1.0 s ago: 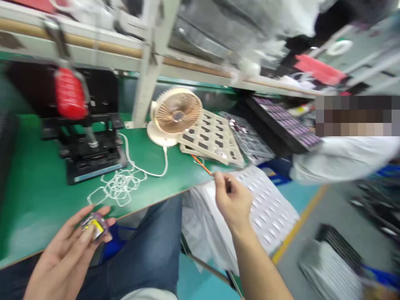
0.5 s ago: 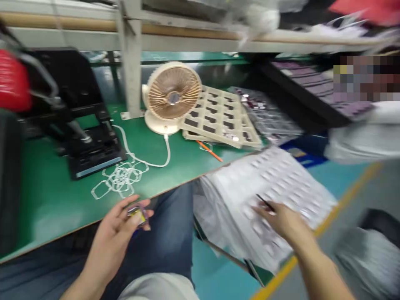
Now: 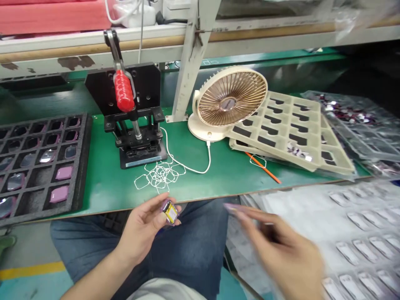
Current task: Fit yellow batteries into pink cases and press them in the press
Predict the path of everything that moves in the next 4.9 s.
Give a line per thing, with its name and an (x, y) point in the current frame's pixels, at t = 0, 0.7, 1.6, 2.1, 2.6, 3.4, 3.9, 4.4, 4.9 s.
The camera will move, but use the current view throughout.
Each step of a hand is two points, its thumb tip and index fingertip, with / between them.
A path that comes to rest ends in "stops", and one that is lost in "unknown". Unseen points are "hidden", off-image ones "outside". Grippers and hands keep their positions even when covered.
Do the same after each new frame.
pink case with yellow battery: (170, 212) (140, 205) (140, 203) (147, 206) (145, 219) (132, 183) (141, 161) (121, 163) (96, 204)
pink back cover: (232, 208) (146, 204) (141, 201) (148, 204) (146, 218) (133, 182) (141, 160) (121, 163) (96, 203)
black tweezers: (267, 228) (172, 222) (165, 219) (164, 219) (163, 217) (198, 162) (156, 64) (135, 147) (129, 173)
red-handled press lever: (124, 91) (124, 91) (124, 91) (124, 91) (124, 91) (124, 91) (123, 31) hidden hidden
left hand: (166, 214)/(167, 194) (144, 213)/(139, 194) (134, 200)/(135, 191) (141, 204)/(140, 192) (140, 217)/(144, 210) (133, 186)/(137, 181) (142, 162)/(144, 158) (124, 165)/(123, 159) (98, 203)/(95, 195)
right hand: (245, 216)/(247, 209) (153, 211)/(149, 208) (148, 210)/(150, 195) (148, 212)/(156, 222) (149, 205)/(154, 227) (163, 155)/(163, 164) (104, 36)/outside unknown

